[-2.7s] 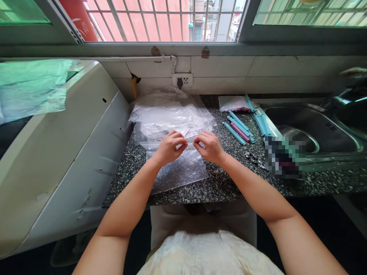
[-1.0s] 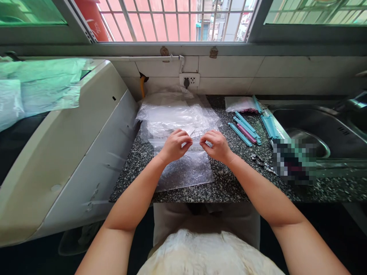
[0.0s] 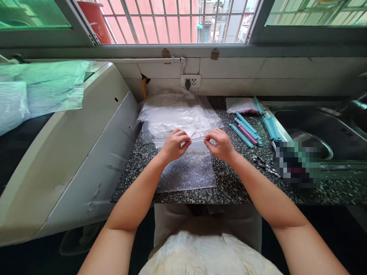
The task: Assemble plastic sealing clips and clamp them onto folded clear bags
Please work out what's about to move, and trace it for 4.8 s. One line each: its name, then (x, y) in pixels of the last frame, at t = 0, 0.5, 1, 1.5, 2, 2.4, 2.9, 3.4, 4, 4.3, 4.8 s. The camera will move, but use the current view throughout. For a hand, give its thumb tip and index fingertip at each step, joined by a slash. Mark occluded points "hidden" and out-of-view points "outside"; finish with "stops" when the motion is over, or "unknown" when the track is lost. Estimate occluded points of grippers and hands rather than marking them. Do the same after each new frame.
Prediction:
clear plastic zip bag: (185, 163) (186, 164) (186, 164) (187, 164) (188, 165) (189, 165) (189, 164) (190, 164) (191, 164) stops

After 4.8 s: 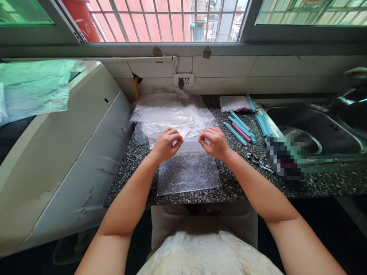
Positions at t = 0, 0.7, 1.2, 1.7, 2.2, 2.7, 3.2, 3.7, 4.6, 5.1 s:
clear plastic zip bag: (188, 163) (188, 164) (190, 164) (191, 163) (193, 164) (195, 164) (196, 162) (199, 163) stops

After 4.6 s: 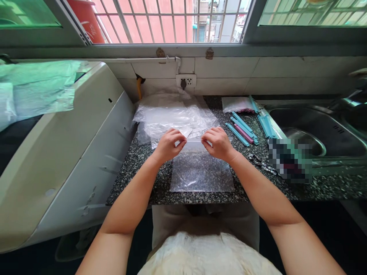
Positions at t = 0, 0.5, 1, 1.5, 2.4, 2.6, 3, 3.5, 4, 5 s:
clear plastic zip bag: (201, 163) (202, 164) (204, 164) (205, 164) (206, 165) (206, 165) (208, 166) (208, 168) (208, 163) (212, 150)
left hand: (186, 140)/(185, 143) (189, 142)/(188, 145) (187, 141)/(186, 143) (187, 140)/(186, 143) (187, 140)/(186, 143) (187, 140)/(186, 143) (190, 142)/(189, 145) (193, 145)/(188, 149) stops
right hand: (202, 140)/(202, 143) (199, 143)/(200, 144) (201, 141)/(202, 143) (202, 142)/(202, 143) (202, 140)/(202, 143) (201, 142)/(202, 143) (197, 144)/(199, 146) (198, 142)/(199, 145) (200, 136)/(201, 140) (211, 118)/(212, 123)

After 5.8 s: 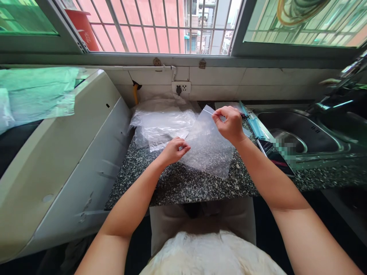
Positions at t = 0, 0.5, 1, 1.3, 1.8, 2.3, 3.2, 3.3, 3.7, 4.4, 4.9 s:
clear plastic zip bag: (210, 144) (210, 138) (211, 136) (211, 135) (213, 132) (207, 143) (195, 156) stops
left hand: (190, 147)/(187, 152) (189, 147)/(186, 152) (188, 145)/(182, 151) (189, 146)/(183, 152) (189, 148)/(181, 153) (186, 143)/(183, 143) (179, 134)/(176, 139) (178, 133)/(175, 139) (180, 135)/(178, 139) (178, 134)/(175, 137) (178, 133)/(175, 137)
right hand: (213, 114)/(213, 118) (218, 109)/(218, 113) (219, 107)/(220, 112) (220, 105)/(221, 109) (223, 103)/(223, 107) (205, 118)/(206, 122) (189, 137)/(191, 137) (195, 135)/(197, 136) (203, 137)/(204, 139) (215, 134)/(219, 135) (213, 138)/(216, 141)

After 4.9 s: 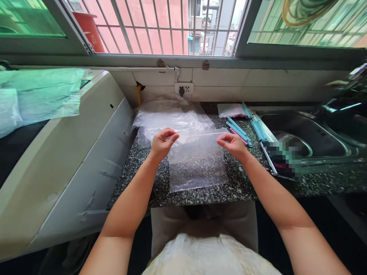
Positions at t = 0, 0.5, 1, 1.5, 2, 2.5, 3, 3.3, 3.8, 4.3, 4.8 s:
clear plastic zip bag: (196, 159) (196, 159) (198, 159) (200, 156) (196, 154) (195, 152) (194, 153) (195, 151) (192, 148) (191, 144) (191, 144)
left hand: (180, 134)/(177, 138) (179, 133)/(176, 137) (183, 140)/(181, 143) (182, 138)/(179, 142) (179, 136)/(177, 139) (179, 135)/(176, 137) (177, 134)/(175, 136) (178, 133)/(174, 135) (175, 132)/(172, 134) (173, 129)/(169, 132) (170, 129)/(167, 131)
right hand: (216, 140)/(219, 143) (215, 141)/(218, 144) (214, 141)/(218, 144) (214, 141)/(216, 144) (212, 142)/(214, 146) (212, 144)/(214, 147) (214, 148)/(216, 151) (214, 149)/(216, 152) (215, 150)/(217, 153) (217, 149)/(219, 152) (218, 149)/(219, 152)

